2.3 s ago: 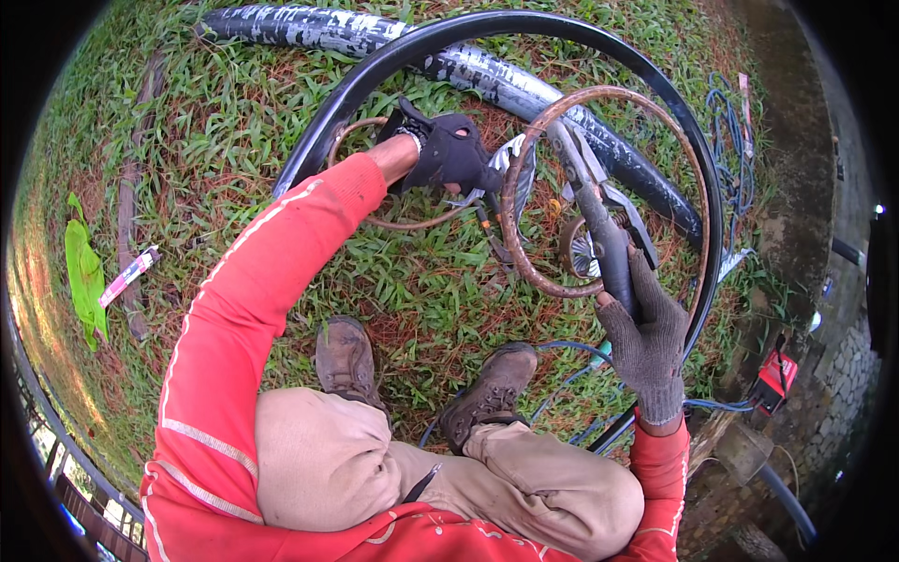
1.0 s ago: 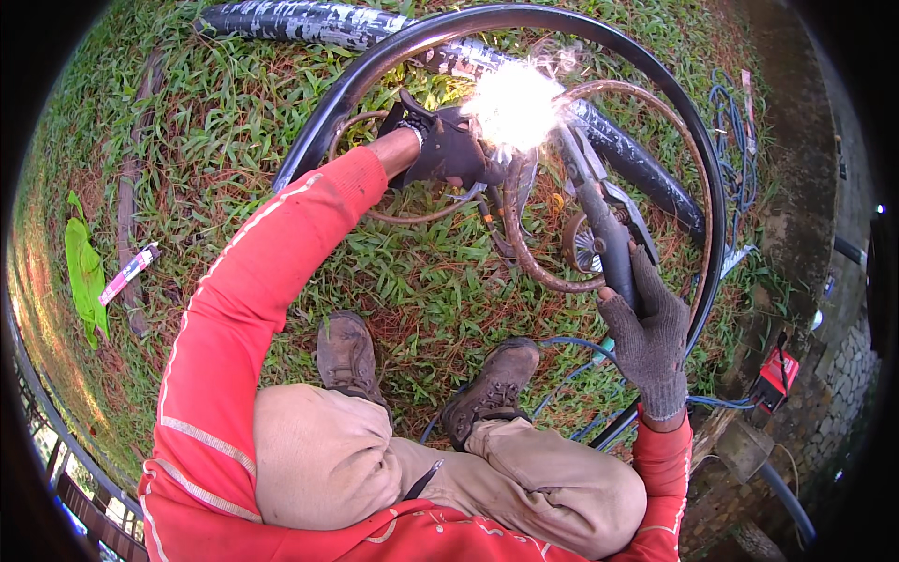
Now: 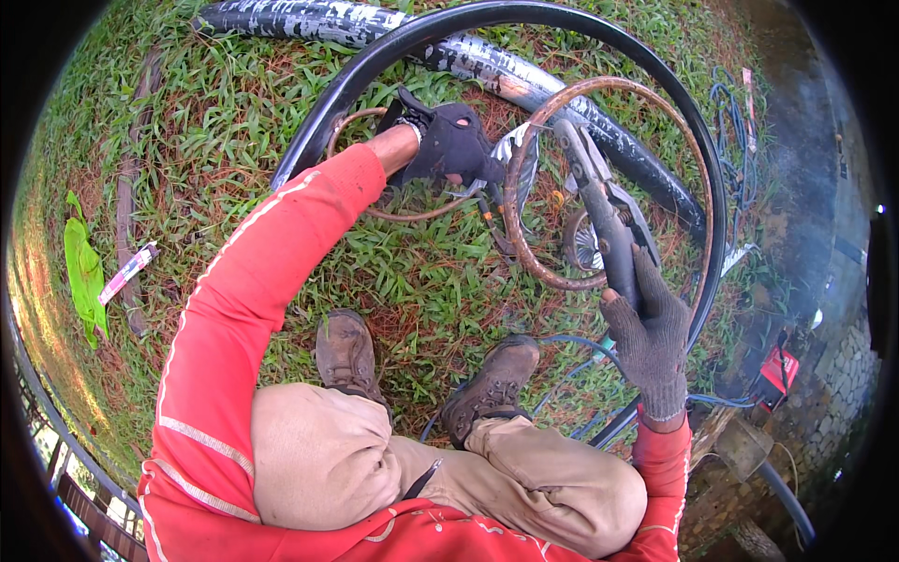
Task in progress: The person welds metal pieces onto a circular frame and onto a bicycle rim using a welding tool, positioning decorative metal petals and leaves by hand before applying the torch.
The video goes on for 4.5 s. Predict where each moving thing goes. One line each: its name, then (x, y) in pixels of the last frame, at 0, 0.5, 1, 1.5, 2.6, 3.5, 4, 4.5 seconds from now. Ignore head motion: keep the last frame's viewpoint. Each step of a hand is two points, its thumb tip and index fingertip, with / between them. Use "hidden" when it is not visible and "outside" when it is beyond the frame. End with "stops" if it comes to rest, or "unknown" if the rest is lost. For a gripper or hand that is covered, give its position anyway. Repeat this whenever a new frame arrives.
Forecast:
black welding electrode holder: (604, 215) (604, 215) (609, 211) (603, 218) (610, 209) (602, 214) (621, 209) (666, 270)
left hand: (459, 178)/(476, 168) (467, 166)/(479, 154) (458, 177)/(477, 166) (462, 180)/(490, 173) (468, 179)/(487, 171) (463, 176)/(492, 172) (465, 173)/(476, 164) (483, 166)/(469, 165)
right hand: (608, 295)/(631, 251) (609, 293)/(630, 247) (614, 295)/(637, 248) (609, 297)/(631, 252) (615, 289)/(639, 244) (607, 288)/(629, 244) (619, 297)/(644, 250) (643, 349)/(668, 314)

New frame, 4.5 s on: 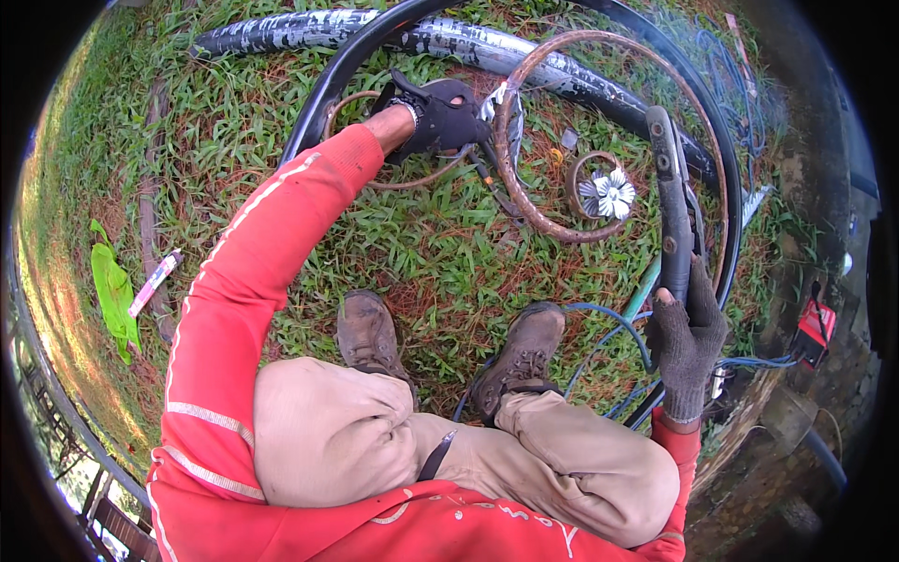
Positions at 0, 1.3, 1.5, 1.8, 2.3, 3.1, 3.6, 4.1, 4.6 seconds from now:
black welding electrode holder: (673, 204) (664, 231) (639, 220) (574, 221) (545, 225) (538, 226) (538, 226) (538, 225) (548, 222)
silver decorative metal leaf: (492, 105) (493, 121) (497, 123) (505, 138) stops
left hand: (478, 136)/(466, 137) (455, 156)/(444, 147) (456, 161)/(446, 146) (454, 185)/(454, 162) (548, 329)/(558, 286) (549, 333)/(560, 291) (550, 327)/(555, 295) (544, 329)/(558, 289) (558, 336)/(572, 289)
right hand: (663, 290)/(686, 253) (651, 313)/(673, 271) (627, 302)/(648, 262) (581, 297)/(603, 250) (563, 297)/(581, 245) (555, 296)/(572, 246) (555, 295)/(573, 245) (555, 294)/(571, 246) (561, 294)/(579, 245)

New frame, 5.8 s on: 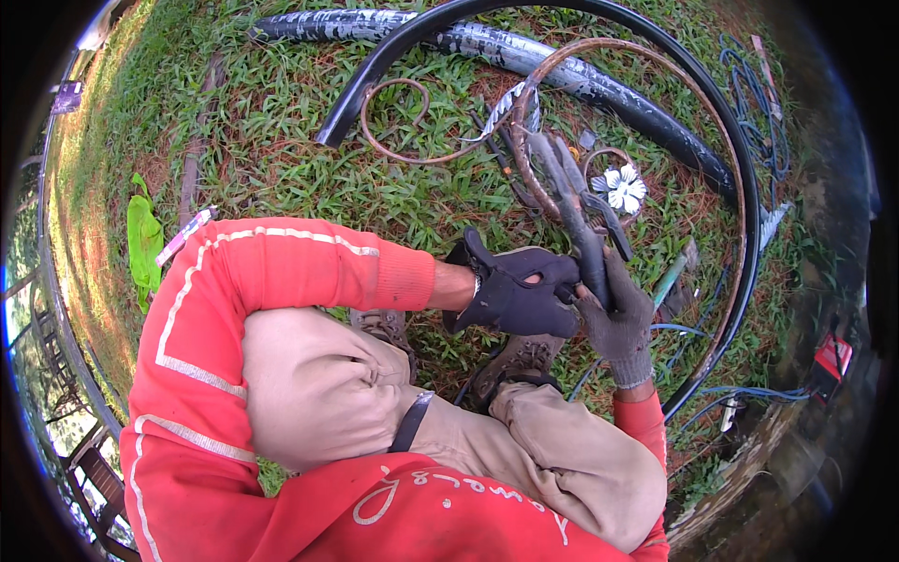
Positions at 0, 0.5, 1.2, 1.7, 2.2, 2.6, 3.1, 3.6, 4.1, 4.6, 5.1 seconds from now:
black welding electrode holder: (575, 214) (594, 246) (585, 239) (581, 237) (582, 237) (593, 232) (584, 238) (582, 238) (597, 228) (588, 235) (583, 237)
left hand: (568, 325)/(585, 290) (573, 347)/(592, 304) (577, 339)/(575, 298) stops
right hand: (578, 292)/(604, 245) (598, 319)/(624, 277) (591, 308)/(616, 270) (588, 307)/(612, 269) (588, 305)/(611, 270) (593, 306)/(619, 267) (589, 307)/(614, 270) (588, 307)/(608, 272) (595, 305)/(619, 266) (588, 306)/(614, 269) (586, 305)/(610, 271)

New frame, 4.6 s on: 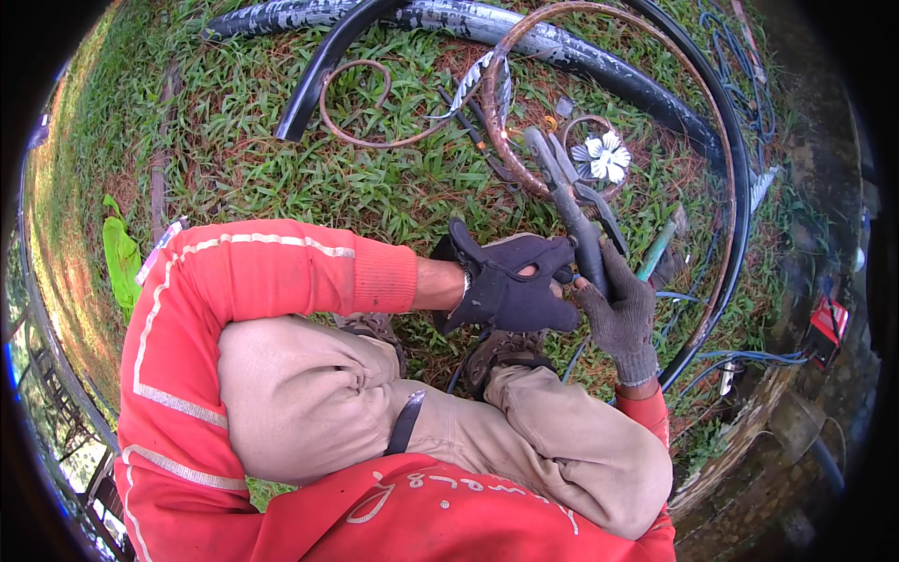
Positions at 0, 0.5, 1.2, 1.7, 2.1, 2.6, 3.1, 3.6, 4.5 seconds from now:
black welding electrode holder: (572, 208) (567, 211) (568, 207) (697, 189) (692, 195) (687, 189) (692, 198) (677, 194) (575, 184)
silver decorative metal leaf: (469, 81) (469, 81) (469, 81) (485, 67) (482, 69) (497, 66) (500, 68) hidden hidden
left hand: (569, 315)/(576, 272) (565, 318)/(572, 273) (566, 315)/(570, 266) (476, 90)/(454, 59) (470, 87)/(452, 53) (504, 87)/(489, 46) (501, 81)/(499, 41) (506, 87)/(519, 61) (501, 80)/(497, 71)
right hand: (577, 283)/(601, 242) (575, 282)/(598, 244) (580, 281)/(602, 241) (669, 254)/(690, 231) (666, 258)/(687, 234) (663, 256)/(679, 231) (666, 261)/(681, 237) (655, 261)/(672, 236) (589, 259)/(594, 208)

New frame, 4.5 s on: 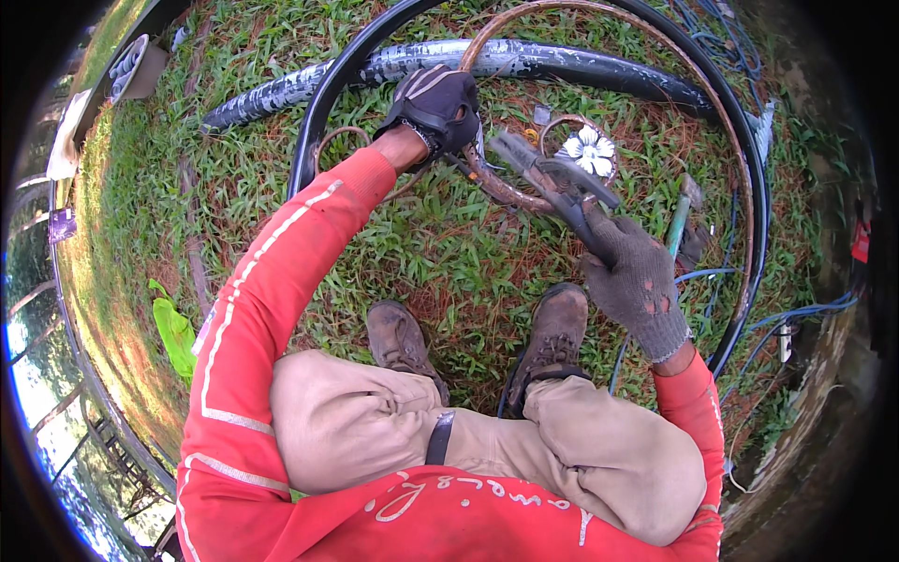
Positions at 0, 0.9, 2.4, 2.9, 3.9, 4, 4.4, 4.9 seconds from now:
black welding electrode holder: (559, 191) (577, 198) (562, 205) (581, 189) (579, 194) (590, 182) (606, 173) (661, 171)
left hand: (470, 110)/(464, 102) (468, 112)/(460, 105) (467, 107)/(463, 100) (473, 113)/(468, 100) (469, 112)/(462, 102) (472, 114)/(465, 103) (466, 115)/(458, 101) (462, 229)/(484, 198)
right hand: (593, 262)/(584, 210) (611, 265)/(621, 222) (598, 269)/(607, 233) (611, 261)/(619, 224) (611, 261)/(617, 225) (621, 255)/(627, 222) (631, 245)/(639, 213) (669, 248)/(676, 217)

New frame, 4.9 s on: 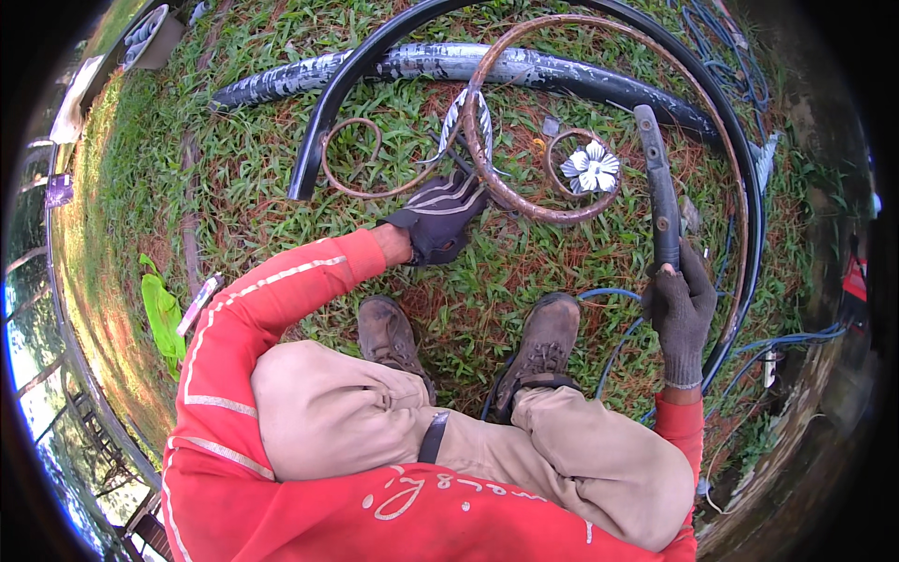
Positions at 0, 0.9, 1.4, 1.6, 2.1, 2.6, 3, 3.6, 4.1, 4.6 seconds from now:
black welding electrode holder: (662, 190) (663, 203) (691, 204) (702, 200) (769, 195) (771, 207) (802, 332) hidden (836, 362) (833, 360)
rusty metal pliers: (466, 167) (466, 167) (337, 273) (271, 335) (221, 379) (259, 372) (251, 371) hidden hidden hidden
left hand: (462, 230)/(486, 202) (459, 240)/(472, 217) (355, 320)/(350, 309) (306, 356)/(304, 354) (235, 382)/(240, 383) (283, 370)/(290, 379) (275, 332)/(279, 342) (275, 282)/(276, 294) (272, 292)/(271, 304) (270, 287)/(267, 301)
right hand: (664, 264)/(673, 236) (667, 276)/(668, 244) (684, 267)/(686, 248) (692, 252)/(689, 241) (741, 250)/(750, 235) (744, 277)/(753, 264) (749, 374)/(773, 367) unknown

